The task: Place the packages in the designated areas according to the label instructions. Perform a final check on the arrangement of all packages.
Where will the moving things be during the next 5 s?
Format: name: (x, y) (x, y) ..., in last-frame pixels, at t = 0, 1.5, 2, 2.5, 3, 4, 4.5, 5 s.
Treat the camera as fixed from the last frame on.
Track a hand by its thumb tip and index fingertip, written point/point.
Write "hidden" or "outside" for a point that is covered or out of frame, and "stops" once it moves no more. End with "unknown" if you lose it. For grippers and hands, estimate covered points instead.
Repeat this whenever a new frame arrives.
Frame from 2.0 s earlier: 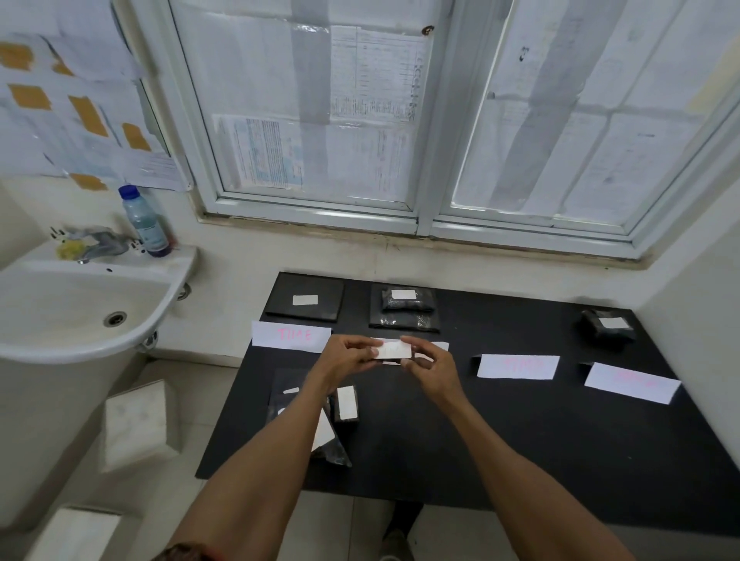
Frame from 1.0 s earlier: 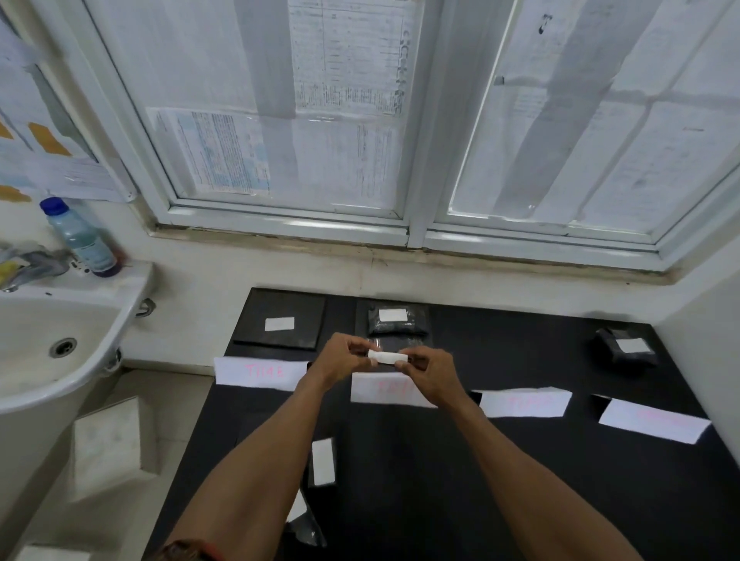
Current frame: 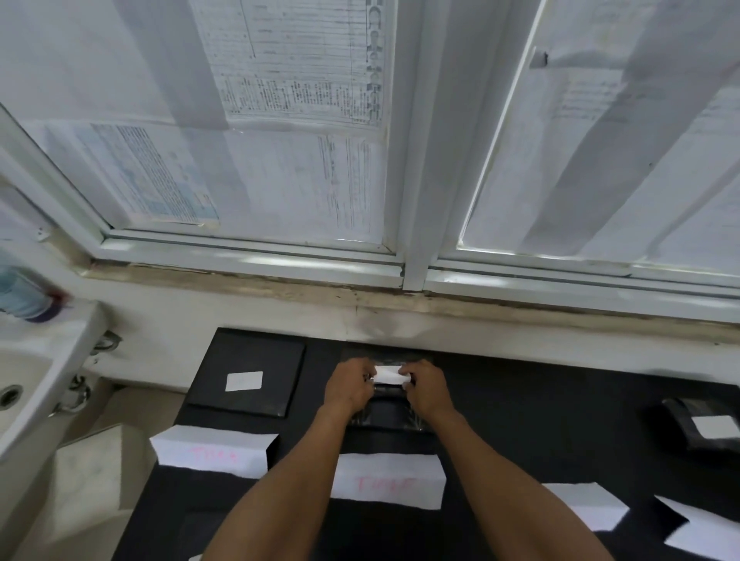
small flat black labeled package: (390, 376) (249, 383) (256, 378) (226, 359) (207, 349) (245, 380) (242, 378) (239, 379)
plastic-wrapped black padded package: (390, 392) (390, 392) (396, 378) (336, 363) (220, 380) (246, 392) stops
left hand: (367, 381)/(375, 374) (221, 394)/(228, 378) (244, 384)/(240, 366) (198, 371)/(203, 363) (186, 351)/(187, 353) (223, 379)/(229, 368) (211, 403)/(217, 371) outside/(194, 556)
right hand: (411, 389)/(402, 376) (260, 406)/(263, 374) (329, 389)/(338, 344) (335, 388)/(342, 344) (218, 372)/(221, 331) (243, 379)/(245, 369) (241, 412)/(250, 382) outside

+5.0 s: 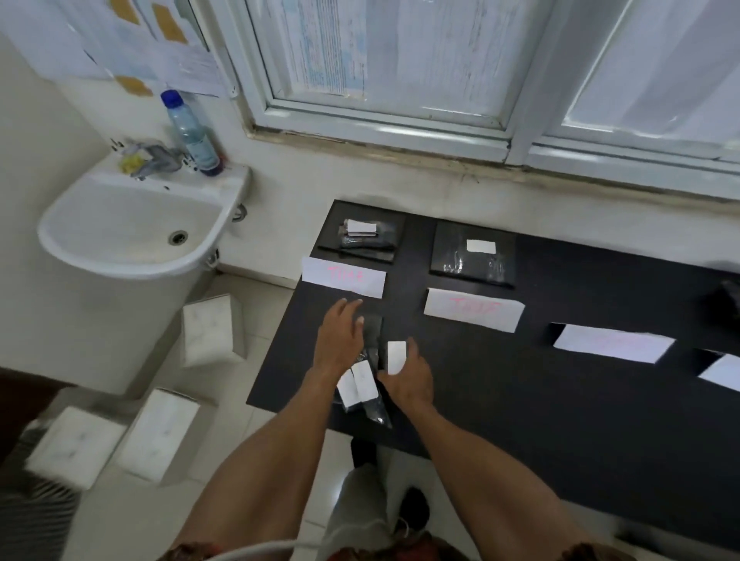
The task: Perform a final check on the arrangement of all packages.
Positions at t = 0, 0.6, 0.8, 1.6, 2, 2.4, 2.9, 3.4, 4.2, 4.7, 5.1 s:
small black labeled box: (397, 357) (430, 291) (442, 264) (465, 230) stops
long plastic-wrapped black package: (367, 384) hidden hidden hidden hidden (361, 380) (382, 357) (457, 301) (463, 256) (471, 253) (471, 253)
left hand: (359, 318)/(359, 302) (419, 309)/(430, 268) (438, 278)/(441, 241) (453, 232)/(458, 209) (389, 273)/(399, 251) (347, 378)/(339, 363) (374, 374)/(360, 354) (455, 303)/(438, 266) (454, 243)/(446, 235) (445, 266)/(435, 250) (377, 376)/(359, 359)
right hand: (379, 373)/(410, 341) (438, 309)/(452, 266) (451, 274)/(464, 244) (473, 229)/(481, 210) (436, 289)/(435, 270) (354, 410)/(372, 385) (400, 376)/(398, 365) (474, 316)/(477, 303) (469, 279)/(473, 264) (467, 275)/(473, 260) (422, 367)/(429, 348)

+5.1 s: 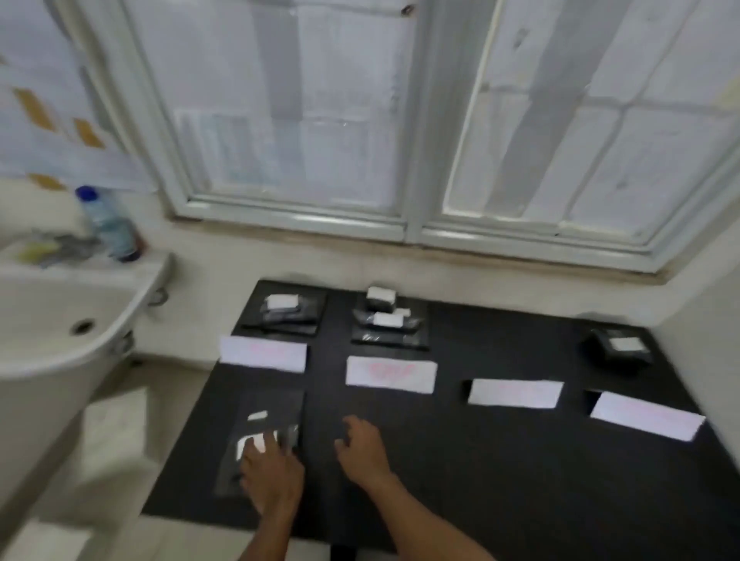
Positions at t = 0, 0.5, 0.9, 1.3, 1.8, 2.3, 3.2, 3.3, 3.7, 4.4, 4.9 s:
small flat black labeled package: hidden (285, 480) (354, 406) (466, 349) (501, 344) (497, 343) (497, 343) (497, 343) (497, 343) (496, 339) (509, 321)
black labeled pouch: (261, 445) (261, 445) (261, 445) (261, 445) (261, 445) (261, 445) (266, 451) (268, 447) (381, 375) (453, 330) (493, 331)
left hand: (290, 458)/(272, 441) (288, 488)/(278, 479) (342, 402)/(347, 406) (448, 349)/(449, 351) (499, 341)/(495, 341) (480, 335)/(472, 326) (240, 448)/(234, 471) (243, 444)/(237, 464) (367, 360)/(374, 366) (450, 318)/(445, 320) (486, 317)/(482, 320)
right hand: (336, 440)/(344, 419) (288, 487)/(293, 473) (366, 410)/(358, 397) (482, 369)/(483, 343) (531, 350)/(527, 334) (502, 348)/(508, 333) (287, 463)/(288, 458) (290, 461)/(290, 454) (394, 363)/(407, 375) (510, 335)/(511, 326) (522, 317)/(522, 306)

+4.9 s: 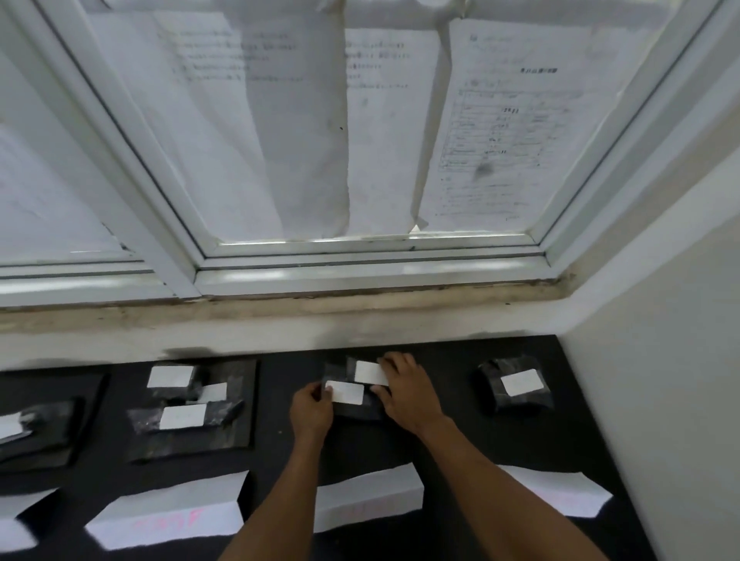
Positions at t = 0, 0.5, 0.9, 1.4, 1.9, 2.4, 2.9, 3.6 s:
small flat black labeled package: (371, 374) (338, 388) (344, 390) stops
large flat black package: outside outside outside outside outside (347, 437) (419, 389) (455, 385)
bulky black wrapped package: (517, 385) (517, 385) (517, 385) (517, 385) (517, 385) (517, 385) (503, 387) (490, 377)
left hand: (326, 388)/(326, 386) (219, 422)/(227, 409) outside outside outside (292, 466)/(301, 449) (408, 414)/(397, 393) (472, 405)/(464, 406)
right hand: (372, 384)/(379, 358) (327, 422)/(330, 382) outside outside outside (416, 431)/(424, 421) (518, 404)/(502, 351) (506, 392)/(490, 341)

